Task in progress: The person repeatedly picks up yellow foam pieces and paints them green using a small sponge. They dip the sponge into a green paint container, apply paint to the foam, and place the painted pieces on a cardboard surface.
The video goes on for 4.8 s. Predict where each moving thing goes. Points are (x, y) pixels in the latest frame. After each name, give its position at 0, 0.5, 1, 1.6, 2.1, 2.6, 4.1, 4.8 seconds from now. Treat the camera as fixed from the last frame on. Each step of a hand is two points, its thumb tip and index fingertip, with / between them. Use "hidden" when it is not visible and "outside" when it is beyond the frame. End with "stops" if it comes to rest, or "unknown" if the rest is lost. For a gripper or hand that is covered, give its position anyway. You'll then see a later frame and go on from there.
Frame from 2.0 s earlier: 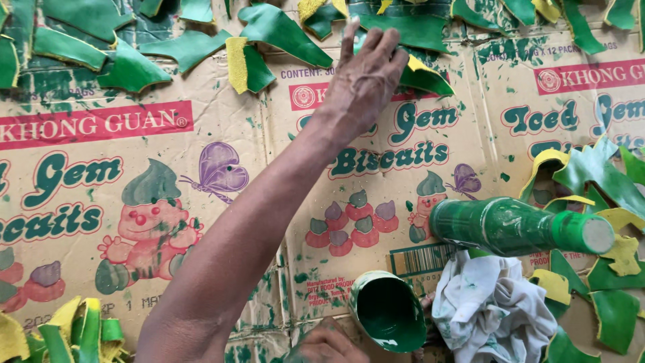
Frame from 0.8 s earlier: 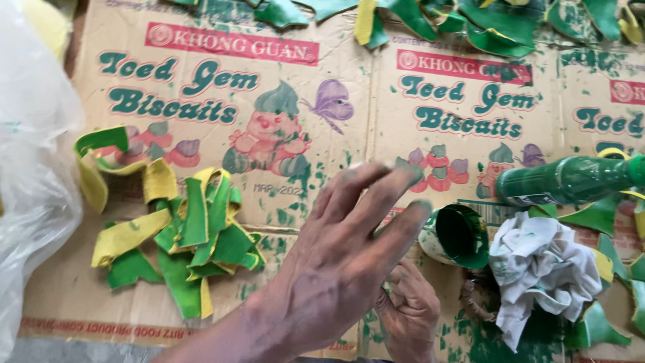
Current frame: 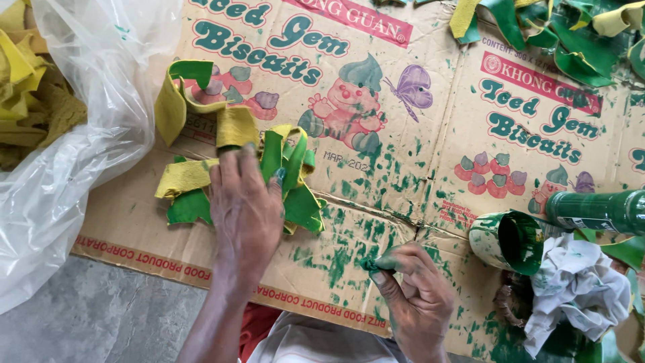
small paint-soaked sponge: (370, 264) (374, 271) (507, 278) (450, 270) (411, 266) (400, 217) (380, 242) (404, 241)
short green foam strip: (271, 156) (274, 156) (400, 235) (393, 240) (390, 238) (386, 241) (381, 236) (378, 239)
left hand: (275, 182)/(251, 147) (265, 181)/(267, 158) (382, 257)/(383, 214) (366, 274)/(384, 239) (363, 275)/(375, 255) (355, 283)/(363, 255) (353, 284)/(360, 258) (363, 279)/(359, 255)
right hand: (372, 272)/(380, 261) (379, 278)/(389, 267) (508, 288)/(519, 279) (515, 245)/(504, 237) (417, 277)/(423, 266) (400, 223)/(403, 215) (384, 251)/(385, 240) (412, 248)/(417, 237)

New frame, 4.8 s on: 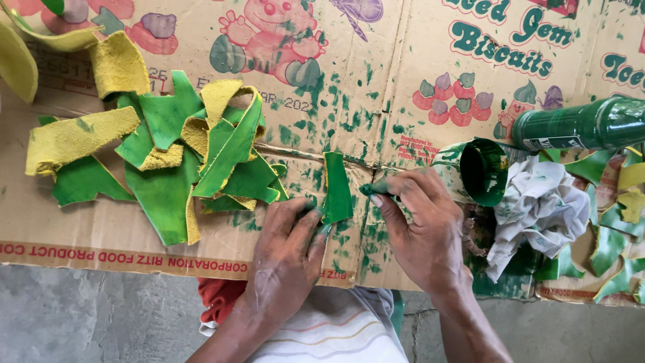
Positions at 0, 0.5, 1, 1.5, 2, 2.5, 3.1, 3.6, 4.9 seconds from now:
small paint-soaked sponge: (367, 190) (340, 190) (343, 139) (338, 266) (357, 231) (361, 145) (345, 142) (356, 166) (437, 216)
short green foam strip: (337, 188) (337, 185) (337, 186) (335, 186) (350, 183) outside outside hidden hidden
long green foam strip with curled yellow end: (231, 147) (231, 147) (231, 147) (231, 147) (231, 147) (231, 147) (231, 147) hidden (368, 169)
left hand: (322, 236)/(316, 211) (315, 240)/(315, 213) (314, 239)/(314, 212) (316, 241)/(313, 209) (317, 232)/(324, 205) outside outside (293, 26)/(301, 32) (368, 172)/(370, 95)
right hand: (376, 196)/(382, 184) (345, 193)/(344, 183) (350, 143)/(354, 135) (350, 272)/(348, 259) (367, 235)/(381, 225) (366, 149)/(379, 135) (351, 148)/(360, 136) (355, 170)/(371, 155) (442, 222)/(456, 211)

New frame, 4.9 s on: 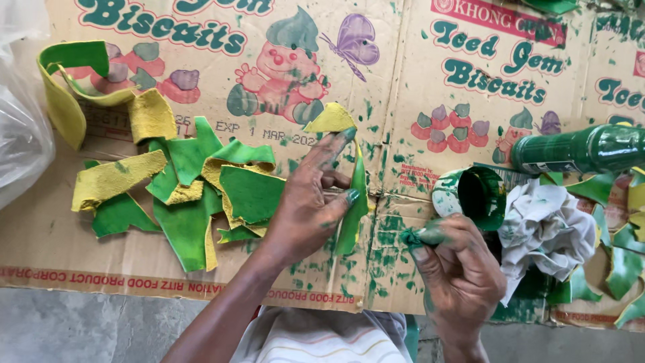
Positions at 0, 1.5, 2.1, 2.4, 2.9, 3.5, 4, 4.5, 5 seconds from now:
small paint-soaked sponge: (410, 238) (347, 207) (363, 213) (341, 211) (353, 185) (356, 195) (320, 307) (345, 265) (360, 237)
long green foam strip with curled yellow end: (354, 197) (341, 223) (341, 229) (338, 231) (342, 229) (339, 228) (338, 228) (339, 222) (350, 204)
left hand: (349, 200)/(346, 133) (331, 187)/(342, 173) (336, 183)/(343, 179) (327, 179)/(344, 171) (328, 183)/(345, 178) (328, 186)/(344, 177) (327, 175)/(346, 171) (334, 179)/(343, 176) (328, 173)/(326, 164)
right hand: (416, 244)/(427, 233) (357, 213)/(352, 203) (372, 221)/(375, 210) (347, 220)/(347, 209) (365, 190)/(361, 180) (367, 202)/(368, 192) (336, 314)/(324, 297) (357, 271)/(359, 260) (369, 244)/(377, 231)

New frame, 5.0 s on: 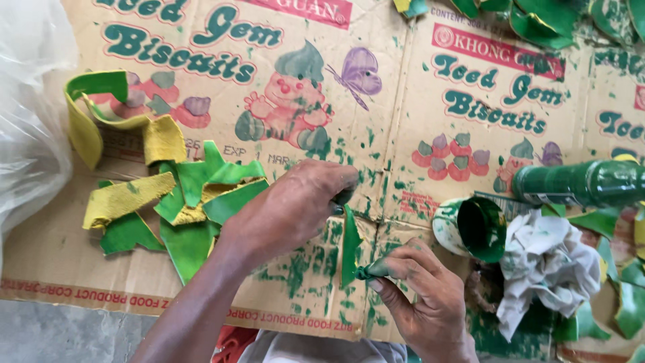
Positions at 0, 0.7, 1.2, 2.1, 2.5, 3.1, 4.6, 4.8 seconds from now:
small paint-soaked sponge: (362, 273) (363, 243) (363, 234) (359, 235) (359, 237) (357, 253) hidden (481, 217)
long green foam strip with curled yellow end: (350, 240) (364, 45) (366, 11) (367, 0) outside outside hidden hidden
wide green foam piece with small tab: (234, 203) (234, 203) (234, 203) (234, 203) (234, 203) (234, 203) (346, 230) (345, 232)
left hand: (330, 207)/(329, 199) (310, 48)/(302, 45) outside (323, 9)/outside (320, 47)/outside (292, 120)/(300, 84) (335, 266)/(342, 224) (335, 266)/(337, 223)
right hand: (370, 281)/(378, 268) (372, 250)/(380, 238) (370, 239)/(379, 228) (365, 240)/(369, 230) (365, 243)/(370, 232) (365, 261)/(372, 250) (481, 220)/(471, 211) (493, 226)/(485, 216)

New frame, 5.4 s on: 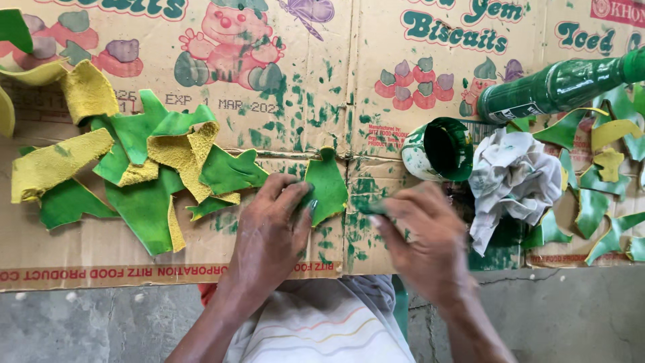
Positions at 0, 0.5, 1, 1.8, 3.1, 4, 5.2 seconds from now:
small paint-soaked sponge: (364, 207) (327, 189) (328, 188) (327, 168) (304, 208) (306, 219) (358, 161)
wide green foam piece with small tab: (326, 189) (315, 191) (313, 190) (315, 193) (316, 179) (322, 184) (320, 191)
left hand: (310, 208)/(309, 184) (299, 231)/(300, 201) (283, 231)/(297, 196) (297, 233)/(295, 216) (288, 234)/(282, 221) (295, 236)/(289, 217) (294, 235)/(295, 205)
right hand: (375, 217)/(375, 204) (333, 190)/(331, 182) (332, 194)/(330, 183) (332, 185)/(331, 173) (314, 217)/(310, 204) (317, 222)/(314, 213) (363, 179)/(367, 169)

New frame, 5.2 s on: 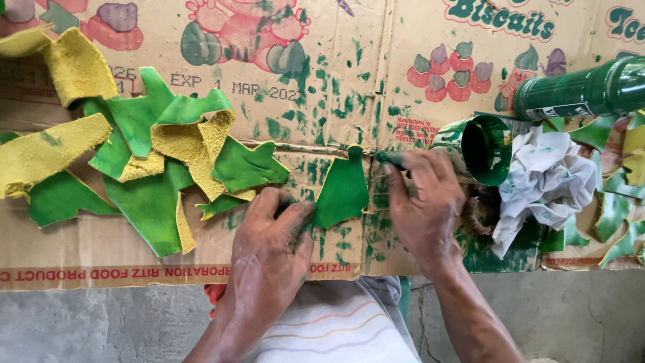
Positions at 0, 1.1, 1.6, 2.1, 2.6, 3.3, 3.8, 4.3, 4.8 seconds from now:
small paint-soaked sponge: (382, 157) (403, 165) (375, 108) (291, 22) outside outside (246, 57) (279, 122) (351, 166)
wide green foam piece with small tab: (342, 191) (366, 163) (301, 16) outside outside outside hidden hidden hidden
folded green and yellow foam piece: (193, 134) (193, 134) (193, 134) (193, 134) (193, 134) (193, 134) (193, 134) (214, 102) (223, 99)
left hand: (308, 235)/(311, 203) (367, 216)/(346, 133) (281, 101)/outside outside outside outside (69, 33)/outside (203, 144)/(163, 52) (244, 130)/(207, 93)
right hand: (385, 177)/(392, 167) (410, 172)/(430, 163) (389, 108)/(410, 91) (306, 34)/(316, 5) outside outside (263, 63)/(262, 40) (291, 132)/(299, 113) (359, 175)/(372, 160)

